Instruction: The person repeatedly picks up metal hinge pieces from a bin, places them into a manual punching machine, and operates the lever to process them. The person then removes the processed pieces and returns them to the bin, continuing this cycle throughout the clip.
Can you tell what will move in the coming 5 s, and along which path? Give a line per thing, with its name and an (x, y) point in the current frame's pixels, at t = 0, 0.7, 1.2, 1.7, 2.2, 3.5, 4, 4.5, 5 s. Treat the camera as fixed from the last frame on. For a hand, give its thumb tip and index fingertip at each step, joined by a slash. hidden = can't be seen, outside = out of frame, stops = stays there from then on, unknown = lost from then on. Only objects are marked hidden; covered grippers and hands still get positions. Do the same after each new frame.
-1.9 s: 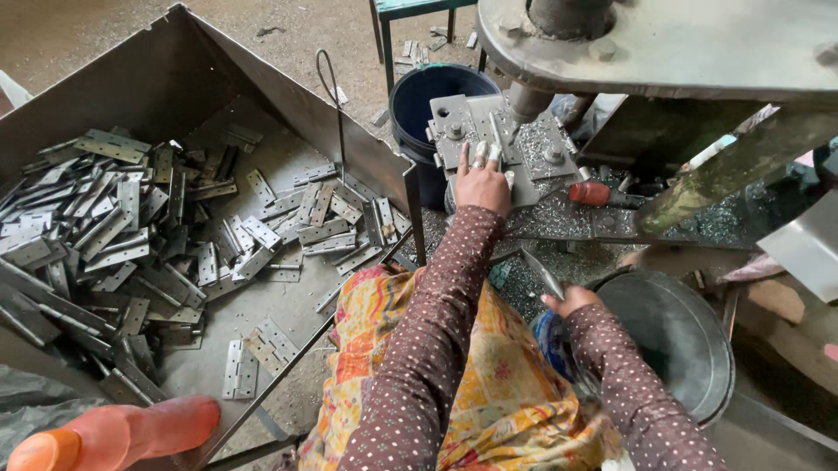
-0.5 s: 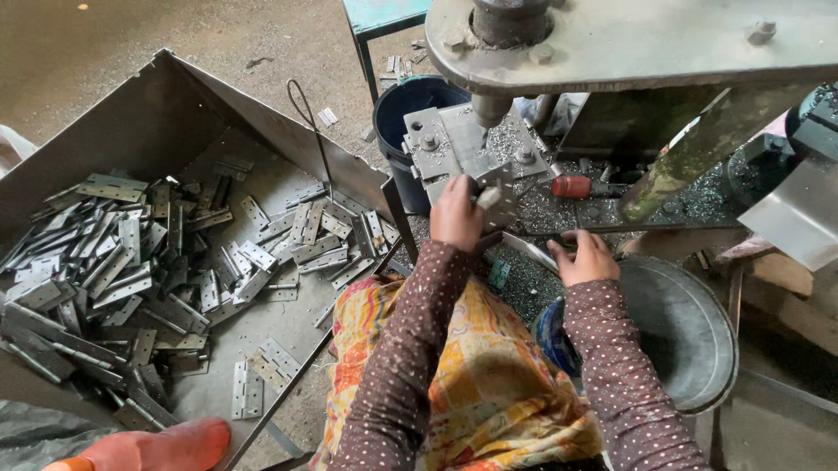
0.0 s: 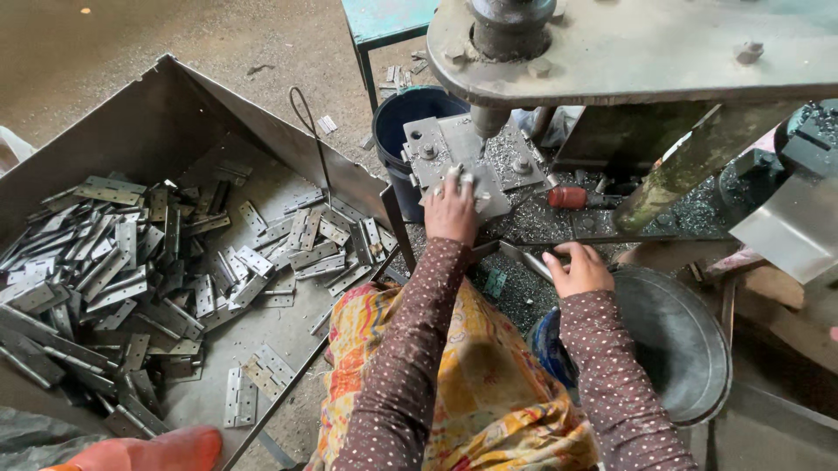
steel machine lever handle: (534, 264) (526, 260) (528, 276) (526, 281) (529, 277) (542, 249) (540, 258) (533, 266) (532, 268)
grey steel hinge: (482, 191) (473, 181) (471, 182) (467, 165) (462, 146) (457, 131) stops
rust-stained steel hinge: (268, 372) (268, 372) (268, 372) (268, 372) (268, 372) (268, 372) (272, 362) (425, 223) (476, 186)
left hand: (468, 195)/(464, 171) (491, 190)/(472, 190) (485, 204)/(473, 198) (476, 193)/(471, 199) (472, 188)/(468, 191) (269, 355)/(253, 334) (267, 360)/(275, 345) (432, 231)/(435, 216) (488, 208)/(477, 189)
right hand: (546, 252)/(562, 248) (537, 268)/(555, 260) (527, 297)/(548, 290) (527, 301)/(547, 297) (527, 302)/(546, 299) (548, 271)/(575, 275) (545, 279)/(574, 282) (536, 287)/(560, 281) (530, 290)/(552, 282)

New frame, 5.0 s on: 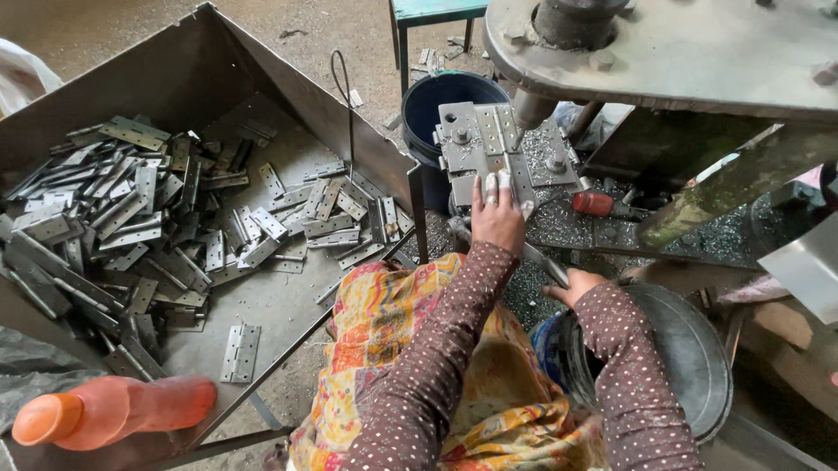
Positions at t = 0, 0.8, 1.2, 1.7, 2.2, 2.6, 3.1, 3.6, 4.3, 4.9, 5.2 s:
steel machine lever handle: (549, 268) (548, 271) (546, 286) (544, 287) (545, 285) (553, 267) (549, 268) (559, 262) (554, 263) (545, 276) (548, 270)
rust-stained steel hinge: (507, 178) (499, 153) (501, 155) (501, 151) (498, 139) (500, 134) (494, 137) (520, 198) (504, 182) (507, 164) (507, 174)
left hand: (515, 202)/(506, 181) (511, 183)/(501, 184) (510, 187)/(501, 182) (511, 186)/(503, 185) (505, 167)/(498, 174) (507, 173)/(500, 185) (504, 178)/(497, 188) (527, 206)/(527, 200) (501, 209)/(496, 194) (508, 198)/(503, 195) (508, 198)/(502, 186)
right hand: (544, 290)/(566, 286) (544, 295)/(568, 295) (545, 307)/(565, 306) (543, 307)/(564, 304) (543, 300)/(567, 300) (552, 293)/(575, 291) (552, 278)/(573, 276) (569, 250)/(601, 238) (565, 255)/(592, 245) (539, 300)/(559, 292) (549, 296)/(570, 291)

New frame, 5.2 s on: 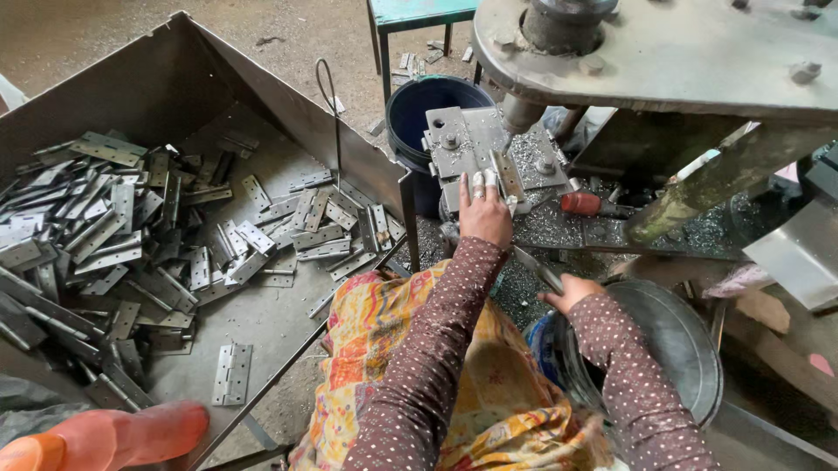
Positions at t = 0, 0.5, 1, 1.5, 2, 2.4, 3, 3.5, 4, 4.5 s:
steel machine lever handle: (541, 272) (533, 284) (537, 283) (538, 286) (543, 274) (547, 271) (550, 250) (552, 258) (547, 268) (542, 269)
rust-stained steel hinge: (499, 179) (497, 176) (501, 162) (493, 150) (492, 134) (487, 128) stops
silver steel hinge: (232, 374) (232, 374) (232, 374) (232, 374) (232, 374) (232, 374) (242, 345) (251, 346) (327, 259) (499, 187)
left hand: (501, 203)/(494, 191) (501, 203)/(494, 192) (501, 197)/(493, 196) (496, 183)/(490, 185) (502, 169)/(493, 168) (465, 222)/(465, 198) (271, 337)/(262, 331) (261, 330)/(258, 318) (341, 256)/(341, 252) (508, 212)/(495, 191)
right hand: (543, 298)/(563, 292) (534, 306)/(550, 301) (537, 309)/(555, 308) (539, 302)/(558, 298) (542, 297)/(562, 298) (550, 292)/(563, 290) (555, 271)/(579, 277) (554, 278)/(579, 283) (545, 288)/(567, 287) (540, 291)/(564, 286)

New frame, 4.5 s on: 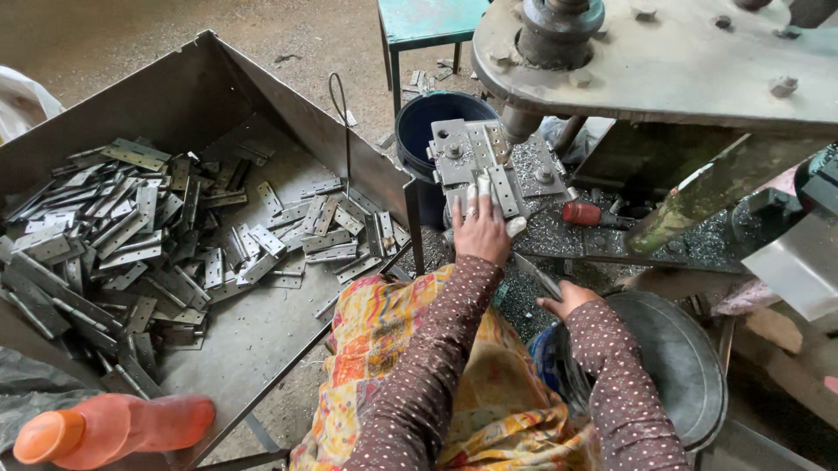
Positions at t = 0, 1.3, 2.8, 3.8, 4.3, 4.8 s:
silver steel hinge: (495, 194) (491, 171) (487, 146) (484, 183) (497, 184) (497, 188)
left hand: (506, 220)/(495, 201) (504, 200)/(498, 202) (493, 182)/(486, 189) (484, 199)/(484, 171) (505, 207)/(493, 202) (504, 207)/(493, 202)
right hand: (538, 301)/(562, 297) (542, 306)/(563, 308) (537, 306)/(560, 308) (554, 269)/(567, 271) (543, 280)/(560, 278) (534, 303)/(556, 298)

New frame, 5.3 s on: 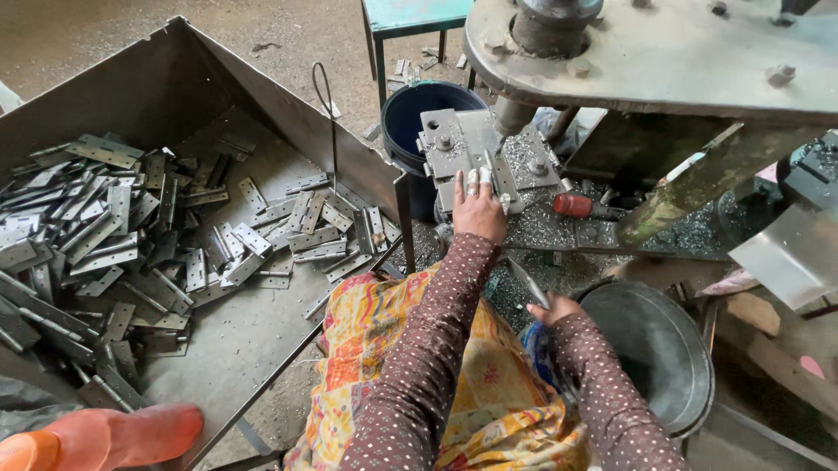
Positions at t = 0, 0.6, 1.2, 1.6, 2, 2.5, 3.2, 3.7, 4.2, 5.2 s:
steel machine lever handle: (529, 284) (531, 279) (532, 282) (536, 283) (547, 267) (550, 266) (542, 275) (541, 272) (541, 269) (534, 283)
silver steel hinge: (492, 177) (491, 163) (485, 155) (485, 136) stops
dull grey steel hinge: (318, 251) (318, 251) (318, 251) (318, 251) (313, 243) (308, 234) (479, 184) (476, 193) (495, 180) (491, 156)
left hand: (499, 201)/(491, 202) (499, 200)/(489, 203) (492, 190)/(484, 190) (497, 178)/(489, 184) (363, 218)/(350, 197) (315, 235)/(318, 226) (460, 204)/(462, 191) (462, 217)/(458, 198) (502, 214)/(496, 189) (497, 195)/(492, 201)
right hand: (529, 304)/(544, 301) (532, 299)/(551, 295) (532, 301)/(554, 300) (539, 301)/(560, 300) (549, 291)/(572, 293) (550, 287)/(569, 283) (540, 296)/(561, 296) (538, 293)/(560, 292) (540, 290)/(564, 289) (534, 306)/(554, 302)

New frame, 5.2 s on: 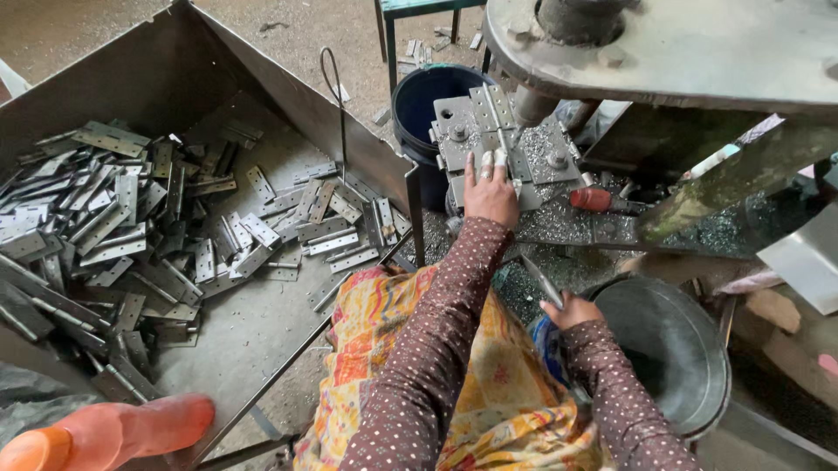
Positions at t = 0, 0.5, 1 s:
dull grey steel hinge: (504, 154) (498, 135) (499, 147)

